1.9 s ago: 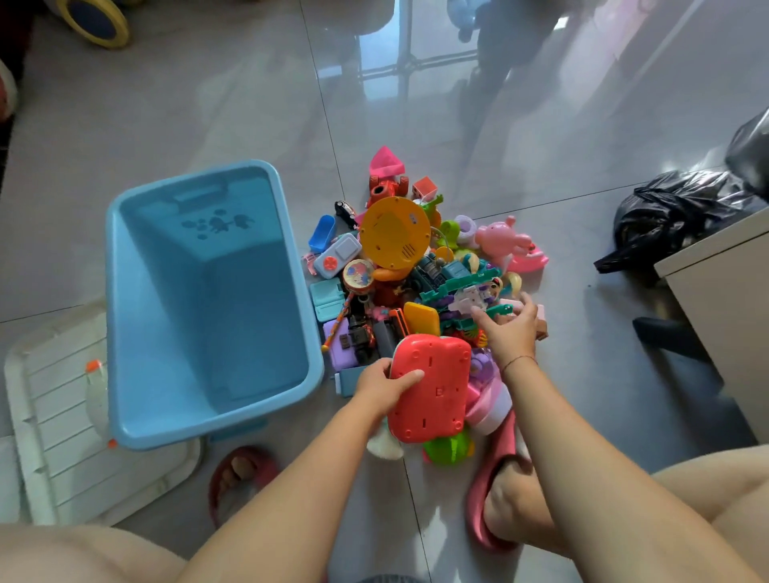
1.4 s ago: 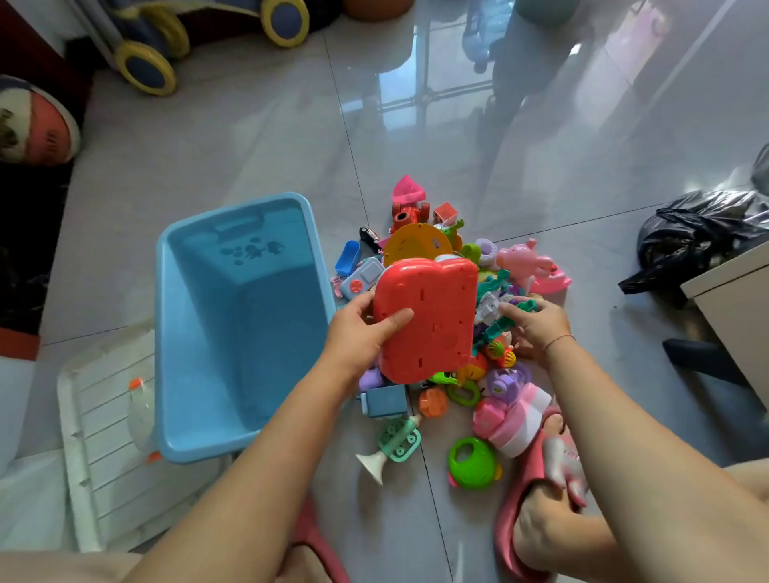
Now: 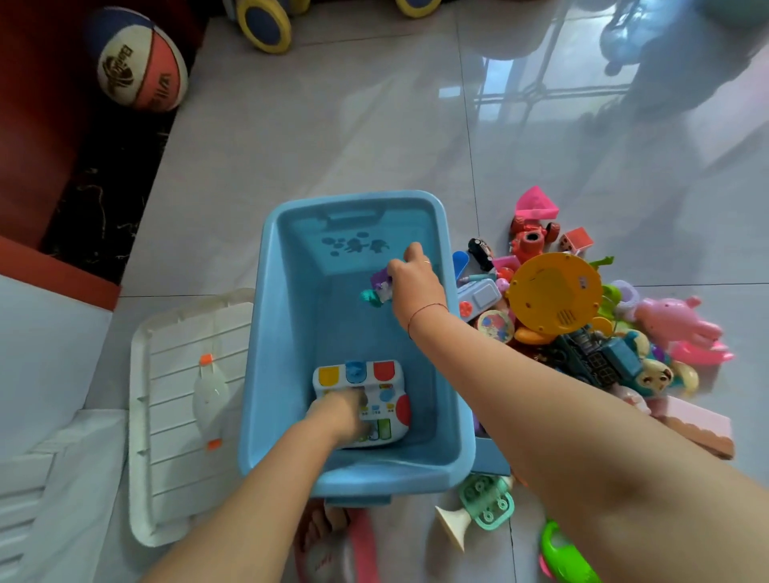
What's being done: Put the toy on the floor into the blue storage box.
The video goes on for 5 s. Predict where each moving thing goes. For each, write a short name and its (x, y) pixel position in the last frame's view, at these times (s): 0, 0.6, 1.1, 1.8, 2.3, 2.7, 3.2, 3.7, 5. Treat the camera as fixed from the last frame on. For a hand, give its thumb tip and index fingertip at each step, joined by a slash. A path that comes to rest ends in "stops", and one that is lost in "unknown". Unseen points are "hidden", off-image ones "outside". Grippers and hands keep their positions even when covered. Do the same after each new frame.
teal and purple toy gun: (380, 288) (402, 337) stops
yellow giraffe toy with round base: (554, 293) (550, 293) (537, 289) (518, 304) (537, 264) (420, 64) outside outside (353, 291)
dark teal toy truck: (597, 357) (597, 357) (597, 357) (599, 364) (628, 359) (696, 310) (625, 229) (687, 257) (379, 386)
left hand: (371, 423)/(362, 401) (371, 360)/(357, 327) (545, 267)/(531, 253) (538, 296)/(491, 294) (539, 249)/(539, 255) (373, 78)/(414, 78) outside outside/(650, 2) (341, 284)/(343, 302)
right hand: (403, 290)/(398, 281) (562, 270)/(580, 252) (575, 301)/(574, 295) (596, 368)/(623, 338) (633, 361)/(669, 341) (700, 309)/(739, 292) (645, 234)/(687, 197) (711, 261)/(753, 232) (392, 407)/(399, 356)

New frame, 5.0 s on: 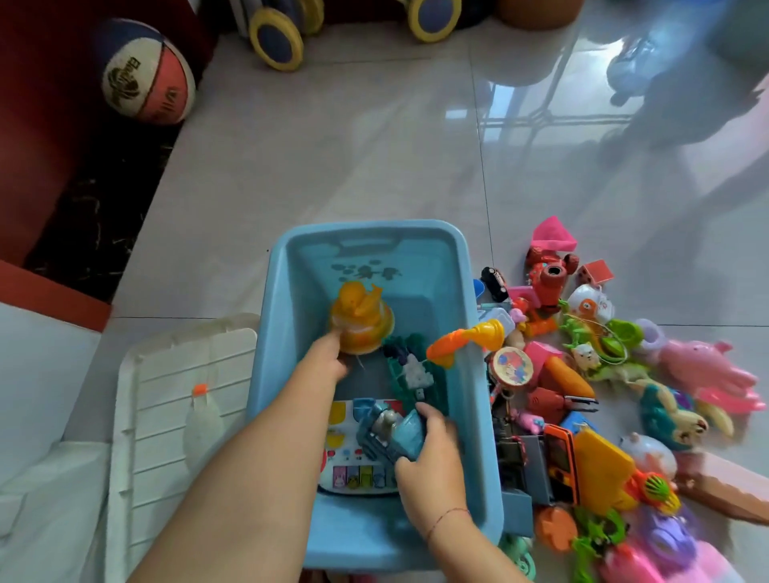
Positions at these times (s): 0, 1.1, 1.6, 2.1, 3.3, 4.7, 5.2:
dark teal toy truck: (392, 433) (419, 484) stops
orange toy phone: (561, 464) (561, 464) (566, 446) (572, 424) (325, 469) stops
flat yellow toy phone: (601, 470) (601, 470) (589, 467) (641, 412) (376, 437) stops
blue-grey toy box: (517, 513) (517, 513) (517, 513) (517, 513) (501, 494) (344, 370) (344, 370)
pink bear-shaped box: (703, 565) (703, 565) (703, 565) (703, 565) (683, 556) (410, 379) (410, 379)
mint green toy trumpet: (518, 555) (518, 555) (518, 555) (518, 555) (518, 555) (504, 550) (489, 539)
orange plastic cup: (556, 528) (556, 528) (556, 528) (556, 528) (556, 528) (556, 528) (541, 520)
purple toy camera: (664, 535) (664, 535) (664, 535) (664, 535) (664, 535) (574, 526) (565, 511)
left hand: (350, 313)/(350, 330) (427, 312)/(389, 285) (585, 446)/(560, 414) (576, 413)/(571, 388) (519, 524)/(518, 473) outside/(511, 534) outside/(493, 512)
right hand: (407, 458)/(415, 399) (628, 460)/(626, 440) (607, 466)/(607, 457) (689, 420)/(695, 419) (660, 569)/(720, 557) (564, 568)/(580, 510) (543, 546)/(552, 493)

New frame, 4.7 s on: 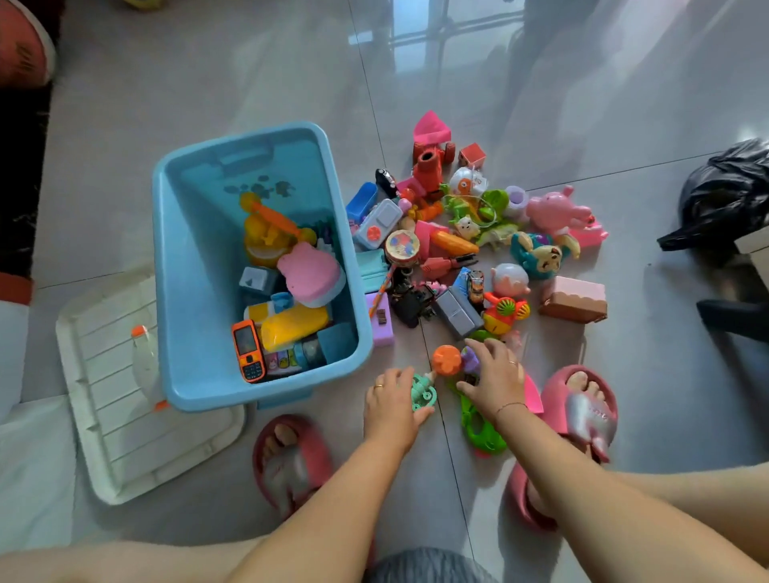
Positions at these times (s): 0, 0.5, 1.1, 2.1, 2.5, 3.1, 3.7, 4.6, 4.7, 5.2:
mint green toy trumpet: (421, 391) (416, 391) (428, 323) (253, 318) stops
orange plastic cup: (447, 359) (445, 363) (465, 247) (239, 250) stops
purple toy camera: (471, 359) (470, 355) (493, 271) (332, 303) stops
green toy helicopter: (482, 427) (482, 427) (482, 427) (491, 423) (485, 426) (469, 401) (415, 292) (265, 286) stops
pink triangular toy sink: (530, 394) (530, 394) (530, 394) (515, 386) (504, 380) (502, 382) (468, 256) (287, 324) stops
grey toy fridge: (457, 311) (457, 311) (457, 311) (457, 311) (457, 311) (457, 311) (457, 311) (457, 311) (461, 302) (466, 330)
left hand: (433, 408)/(413, 370) (416, 408)/(406, 364) (444, 353)/(409, 290) (504, 438)/(476, 373) (499, 450)/(477, 367) (456, 413)/(468, 360) (423, 313)/(389, 270) (470, 332)/(444, 275) (466, 334)/(442, 275) (466, 339)/(450, 300)
right hand: (455, 383)/(466, 341) (444, 376)/(449, 338) (444, 270)/(477, 239) (503, 385)/(529, 365) (481, 380)/(512, 355) (479, 366)/(512, 360) (445, 251)/(473, 231) (492, 318)/(519, 287) (489, 318)/(510, 293) (486, 316)/(495, 307)

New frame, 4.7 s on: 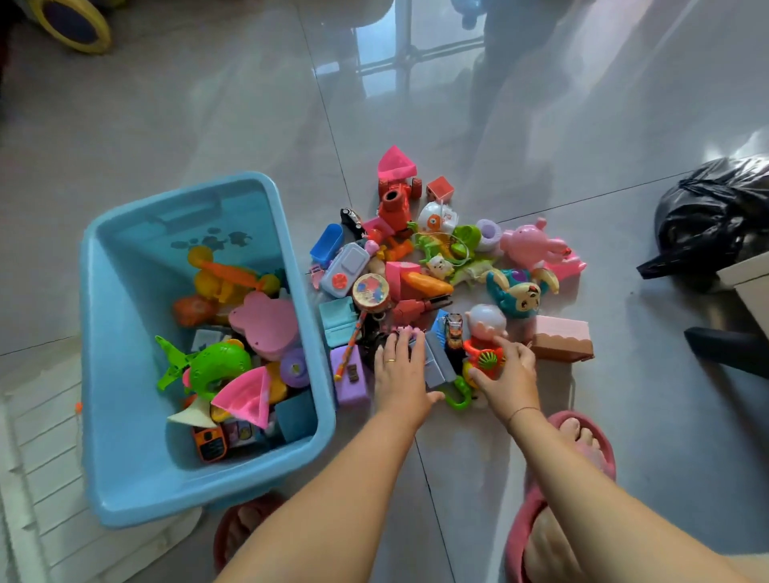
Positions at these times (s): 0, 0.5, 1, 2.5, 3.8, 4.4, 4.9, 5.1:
grey toy fridge: (435, 359) (444, 386) (384, 335) (224, 450) stops
red ring rattle with striped balls: (483, 356) (478, 361) (457, 309) (283, 360) stops
black toy vehicle: (384, 371) (384, 371) (384, 371) (417, 384) (210, 411) stops
ball rattle with green handle: (469, 379) (469, 379) (469, 379) (467, 382) (242, 347) stops
round white toy figure: (485, 321) (485, 321) (485, 321) (485, 321) (485, 321) (475, 335) (470, 354) (454, 310)
left hand: (445, 388)/(415, 325) (446, 393)/(426, 349) (383, 344)/(353, 307) (423, 406)/(403, 353) (430, 348)/(403, 292) (457, 353)/(462, 309) (420, 369)/(409, 335) (405, 319)/(392, 290)
right hand: (468, 368)/(490, 337) (465, 366)/(474, 355) (432, 324)/(446, 304) (447, 390)/(470, 369) (441, 337)/(471, 296) (469, 347)/(479, 308) (453, 362)/(474, 329) (426, 317)/(460, 279)

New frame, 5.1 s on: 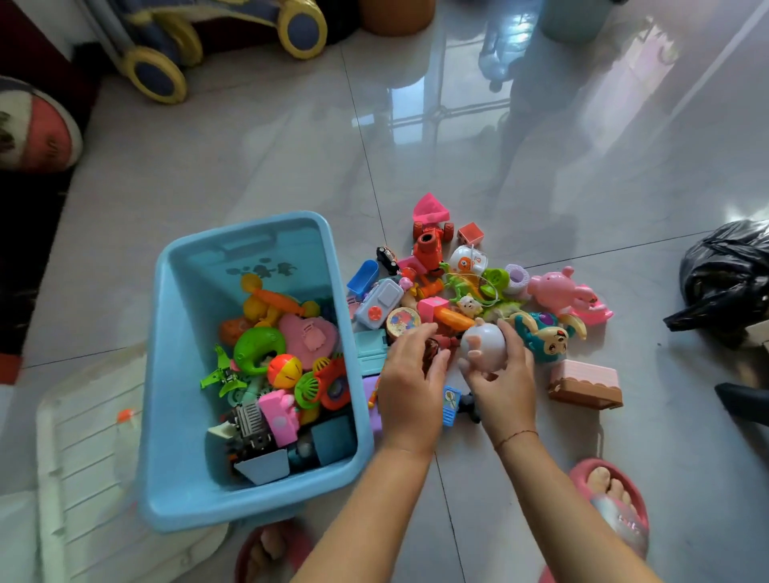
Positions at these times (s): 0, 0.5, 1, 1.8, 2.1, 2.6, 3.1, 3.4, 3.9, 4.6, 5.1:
round white toy figure: (483, 347) (306, 285) (306, 285) (306, 285) (306, 285) (306, 285) (306, 285) (306, 285) hidden hidden hidden
small blue open box: (449, 405) (452, 404) (454, 403) (408, 340) (248, 369) (239, 372) stops
dark grey animal figure: (470, 406) (470, 406) (470, 406) (475, 333) (316, 355) (296, 448) stops
purple toy box: (373, 403) (373, 403) (373, 403) (373, 403) (373, 403) (373, 403) (386, 399) (421, 384) (199, 275) (225, 295) (225, 295)
pink and brown cake block: (586, 385) (586, 385) (586, 385) (586, 385) (586, 385) (579, 378) (533, 386) (498, 361) (284, 253) (297, 281) (297, 281)
rattle drum with orange stick: (402, 322) (402, 322) (402, 322) (402, 322) (402, 322) (402, 322) (402, 322) (402, 322) (402, 322) (402, 322) (416, 334)
left hand: (445, 351)/(434, 322) (242, 286)/(223, 276) (461, 415)/(454, 376) (433, 360)/(382, 312) (281, 377)/(202, 363) (443, 413)/(393, 385) (412, 419)/(367, 403) (438, 409)/(384, 382) (220, 296)/(157, 289) (432, 399)/(399, 373) (419, 385)/(396, 376)
right hand: (463, 351)/(495, 317) (326, 301)/(353, 240) (464, 427)/(481, 379) (457, 335)/(469, 307) (320, 364)/(331, 314) (558, 362)/(601, 347) (507, 385)/(537, 365) (482, 355)/(520, 337) (253, 250)/(301, 213) (428, 424)/(455, 393) (434, 420)/(439, 424)

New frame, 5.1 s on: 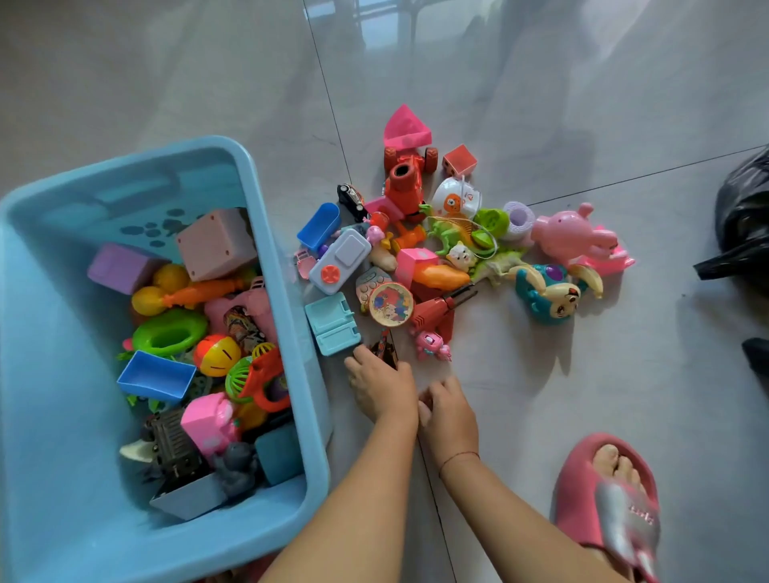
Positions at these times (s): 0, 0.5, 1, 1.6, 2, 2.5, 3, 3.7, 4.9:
rattle drum with orange stick: (390, 304) (380, 323) (377, 319) (382, 315) (342, 343) (354, 334) (109, 254) (105, 324) (105, 324)
black and yellow toy car: (383, 352) (372, 379) (379, 376) (396, 386) (360, 425) (370, 410) (168, 384) (180, 372) hidden
small pink pig figure: (433, 345) (433, 345) (426, 344) (429, 373) (403, 392) (435, 374) (281, 324) (197, 319) hidden
pink toy block: (416, 266) (416, 266) (416, 266) (416, 266) (416, 266) (416, 266) (416, 266) (416, 266) (97, 373)
red toy with black prongs: (434, 315) (434, 315) (434, 315) (434, 315) (434, 315) (434, 315) (434, 315) (447, 317) (255, 346)
left hand: (397, 362)/(370, 351) (386, 385)/(361, 373) (394, 381)/(367, 366) (412, 389)/(387, 368) (385, 426)/(345, 406) (386, 423)/(362, 408) (148, 415)/(88, 388) (431, 307)/(397, 265) (132, 369)/(63, 362)
right hand: (416, 401)/(423, 404) (416, 407)/(424, 407) (428, 361)/(437, 322) (454, 375)/(457, 374) (402, 411)/(411, 357) (436, 400)/(443, 375) (264, 385)/(260, 343) (435, 322)/(477, 281) (211, 371)/(302, 225)

